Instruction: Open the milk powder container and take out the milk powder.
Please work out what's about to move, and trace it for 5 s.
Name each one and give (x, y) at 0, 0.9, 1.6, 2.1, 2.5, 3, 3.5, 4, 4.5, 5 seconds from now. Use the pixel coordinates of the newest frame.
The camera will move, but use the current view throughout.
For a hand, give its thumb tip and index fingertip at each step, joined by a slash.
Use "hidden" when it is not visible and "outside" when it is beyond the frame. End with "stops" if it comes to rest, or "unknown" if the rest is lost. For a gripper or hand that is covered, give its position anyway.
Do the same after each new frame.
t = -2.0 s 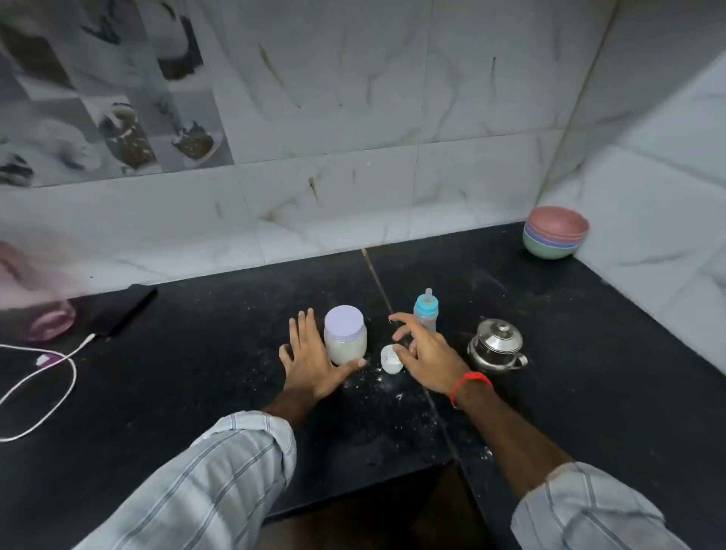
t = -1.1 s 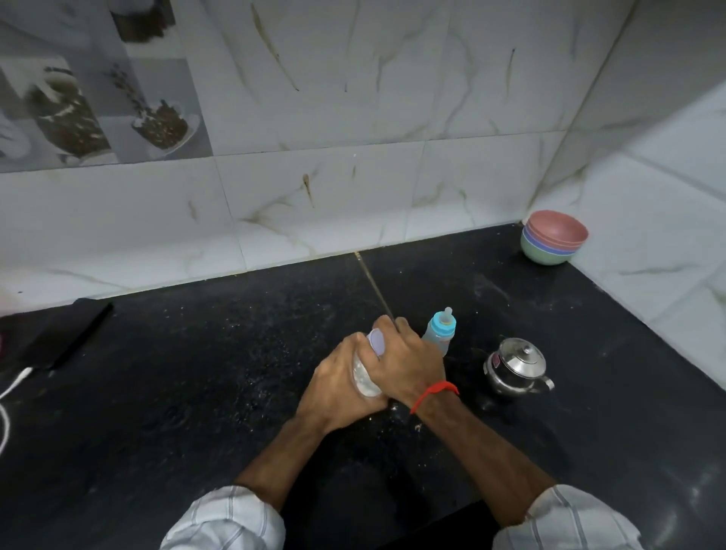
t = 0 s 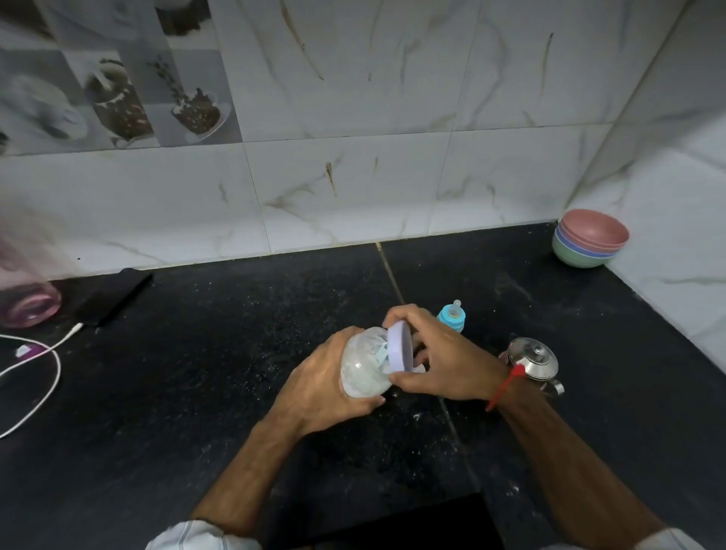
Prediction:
clear milk powder jar: (364, 365) (352, 373) (373, 375) (359, 371) (355, 365) (352, 358) (362, 357) stops
lavender jar lid: (399, 348) (367, 436) stops
small plastic measuring scoop: (382, 355) (367, 367) (375, 365) (380, 363) (415, 344) (419, 370) (419, 375) (429, 357) (397, 339) (372, 362)
left hand: (385, 405)/(369, 331) (370, 413)/(349, 335) (391, 416)/(370, 338) (378, 412)/(349, 337) (375, 402)/(343, 332) (371, 395)/(339, 327) (380, 396)/(352, 326) (381, 404)/(353, 331) (381, 406)/(370, 344) (385, 403)/(371, 338)
right hand: (390, 381)/(384, 330) (378, 369)/(374, 359) (386, 383)/(394, 380) (400, 356)/(399, 370) (436, 344)/(433, 356) (433, 377)/(433, 377) (430, 380)/(430, 377) (445, 367)/(442, 363) (424, 343)/(418, 344) (396, 346)/(404, 337)

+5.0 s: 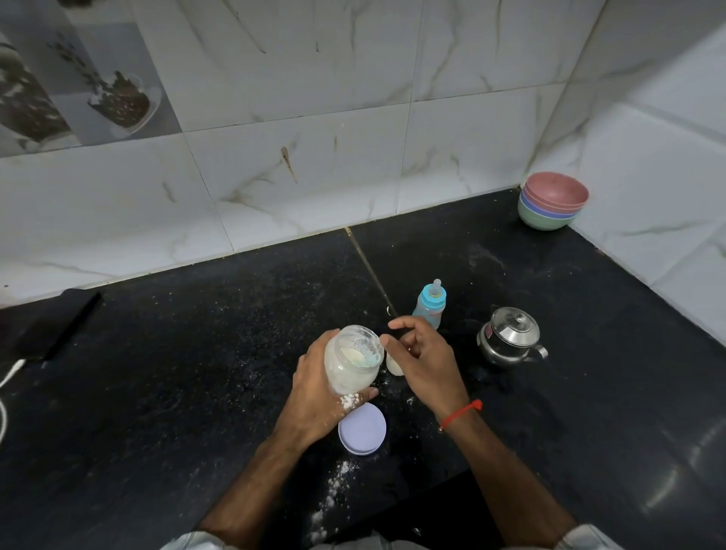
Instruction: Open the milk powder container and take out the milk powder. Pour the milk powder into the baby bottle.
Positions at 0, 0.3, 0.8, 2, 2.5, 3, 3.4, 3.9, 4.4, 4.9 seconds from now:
clear milk powder jar: (353, 361) (343, 357) (316, 366) (321, 369) stops
clear baby bottle: (427, 314) (427, 314) (427, 314) (427, 314) (425, 318) (404, 343) (415, 380) (410, 384) (354, 367) (360, 373)
blue bottle ring with nipple: (433, 295) (433, 295) (433, 295) (433, 295) (436, 295) (434, 306) (463, 346) (463, 361) (448, 386) (453, 387)
left hand: (378, 396)/(357, 333) (372, 390)/(339, 331) (351, 392)/(295, 339) (273, 368)/(280, 382) (378, 319)/(376, 301) (427, 354)/(403, 314) (438, 400)/(438, 366) (430, 411)/(422, 371) (387, 379)/(364, 361) (389, 387)/(366, 359)
right hand: (383, 337)/(389, 326) (387, 348)/(392, 337) (368, 397)/(368, 377) (437, 332)/(433, 326) (415, 309)/(445, 273) (407, 324)/(416, 300) (408, 353)/(420, 339) (418, 362)/(415, 324) (425, 388)/(435, 360) (401, 374)/(427, 329)

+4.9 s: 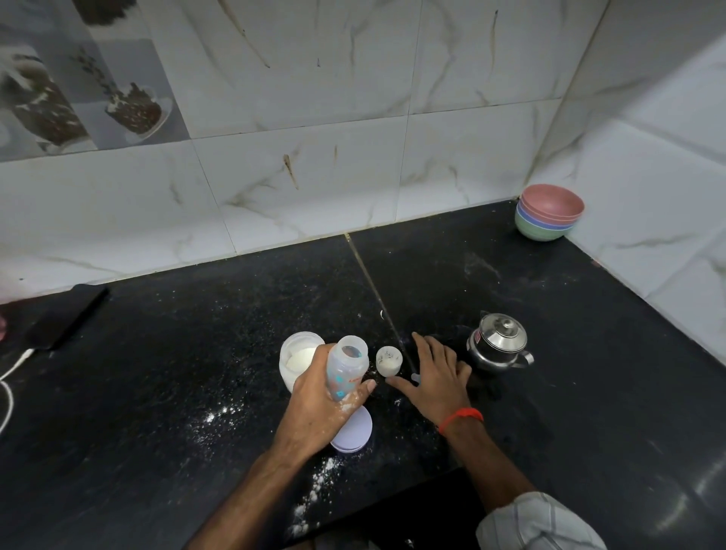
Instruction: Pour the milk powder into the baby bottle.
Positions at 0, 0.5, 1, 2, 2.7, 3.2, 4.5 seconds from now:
small translucent cap cup: (389, 361) (396, 346) (412, 323) (412, 313) (413, 311) (415, 310) (411, 334)
clear baby bottle: (346, 370) (357, 361) (381, 360) (391, 356) (397, 356) (399, 355) (357, 356)
left hand: (372, 383)/(351, 355) (377, 373)/(352, 343) (399, 373)/(375, 343) (411, 367)/(390, 336) (419, 369)/(396, 335) (420, 366)/(398, 333) (379, 367)/(357, 338)
right hand: (389, 374)/(417, 332) (391, 363)/(398, 337) (412, 342)/(404, 305) (417, 335)/(395, 316) (419, 335)/(403, 311) (424, 335)/(402, 319) (398, 335)/(411, 327)

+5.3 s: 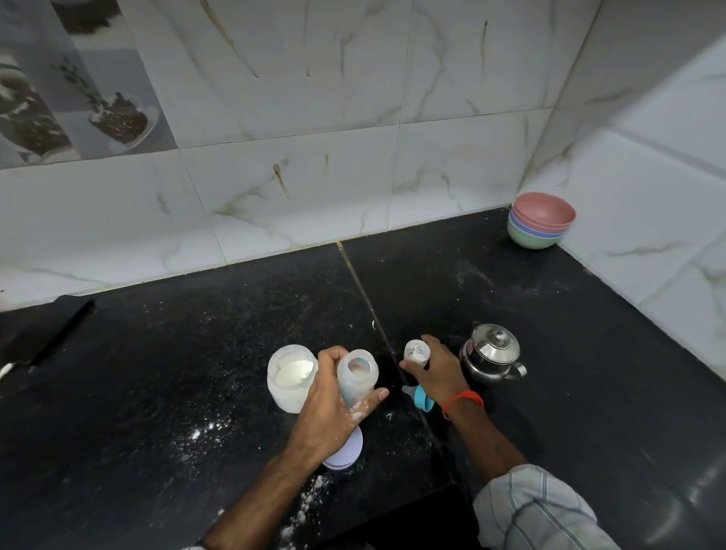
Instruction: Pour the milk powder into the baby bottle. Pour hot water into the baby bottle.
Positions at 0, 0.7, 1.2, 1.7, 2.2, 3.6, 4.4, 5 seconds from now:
clear baby bottle: (356, 379) (375, 379) (384, 387) (404, 391) (409, 394) (407, 408) stops
small steel kettle: (491, 354) (493, 352) (500, 364) (514, 363) (482, 372) (460, 384) (469, 386) (472, 382)
left hand: (385, 391)/(351, 358) (391, 391)/(375, 360) (403, 399)/(386, 366) (420, 405)/(403, 373) (428, 406)/(408, 374) (425, 425)/(407, 388) stops
right hand: (404, 367)/(423, 341) (509, 351)/(502, 378) (516, 363)/(520, 382) (538, 353)/(539, 365) (493, 352)/(504, 365) (462, 355)/(491, 373) (468, 355)/(502, 377) (473, 354)/(507, 376)

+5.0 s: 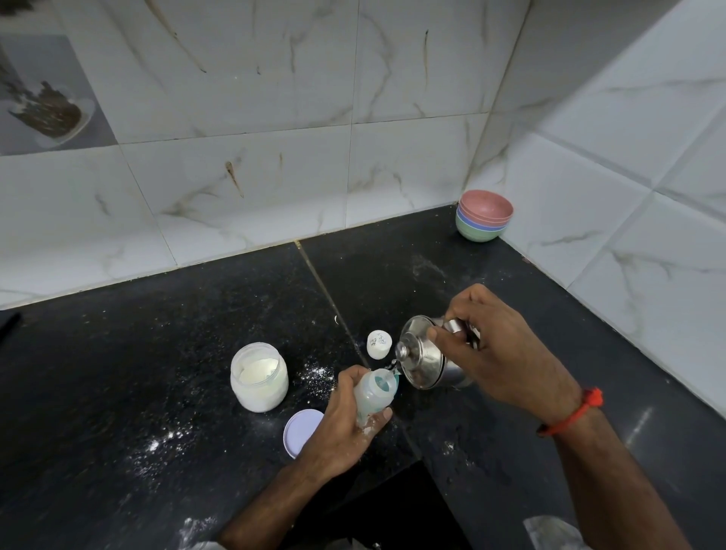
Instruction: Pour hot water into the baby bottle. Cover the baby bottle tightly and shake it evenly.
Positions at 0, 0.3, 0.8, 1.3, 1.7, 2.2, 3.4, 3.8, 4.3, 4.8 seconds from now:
clear baby bottle: (374, 395) (376, 390) (383, 381) (370, 367) (359, 373) (375, 371) (331, 392) (327, 389) (324, 385) (321, 389)
blue bottle ring with nipple: (397, 380) (397, 380) (397, 380) (397, 380) (397, 380) (397, 380) (348, 363) stops
small steel kettle: (430, 354) (426, 352) (435, 352) (449, 350) (450, 364) (461, 362) stops
left hand: (390, 409)/(372, 377) (393, 404)/(375, 372) (400, 393)/(381, 361) (390, 378)/(370, 346) (379, 385)/(357, 354) (394, 393)/(369, 350) (354, 399)/(337, 361) (350, 396)/(335, 352) (345, 392)/(332, 349) (343, 402)/(333, 353)
right hand: (430, 330)/(460, 347) (427, 331)/(454, 346) (443, 333)/(464, 346) (475, 341)/(479, 358) (477, 362)/(479, 376) (424, 353)/(435, 323) (338, 377)/(342, 349) (336, 375)/(352, 351) (342, 365)/(351, 336) (330, 374)/(346, 350)

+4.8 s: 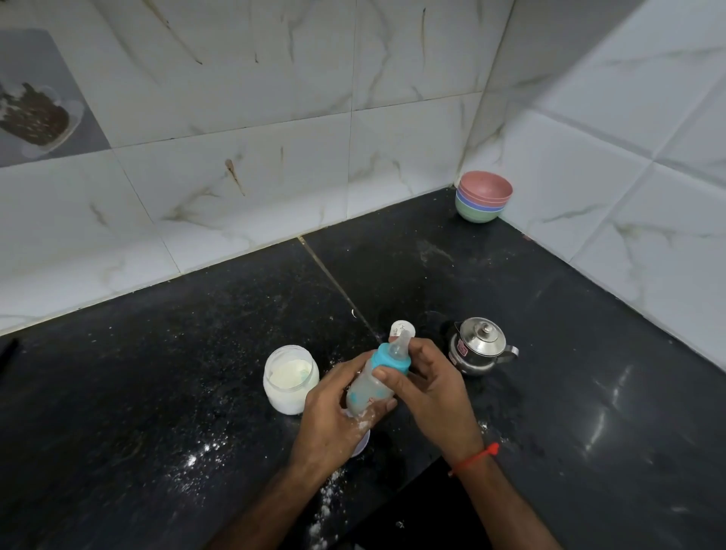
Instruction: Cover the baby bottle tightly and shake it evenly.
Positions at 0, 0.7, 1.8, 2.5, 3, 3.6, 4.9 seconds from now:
clear baby bottle: (370, 387) (373, 386) (431, 363) (433, 341) (425, 350) (453, 342) (443, 353)
blue bottle ring with nipple: (392, 356) (397, 357) (450, 329) (462, 309) (447, 322) (497, 300) (479, 309)
left hand: (393, 397)/(377, 350) (397, 400)/(381, 349) (455, 369)/(430, 324) (448, 350)/(432, 318) (435, 363)/(402, 301) (362, 342)/(371, 310) (430, 352)/(367, 278)
right hand: (379, 372)/(390, 346) (388, 372)/(397, 337) (444, 344)/(448, 303) (437, 316)/(448, 282) (420, 352)/(454, 281) (479, 307)/(498, 264) (447, 335)/(482, 269)

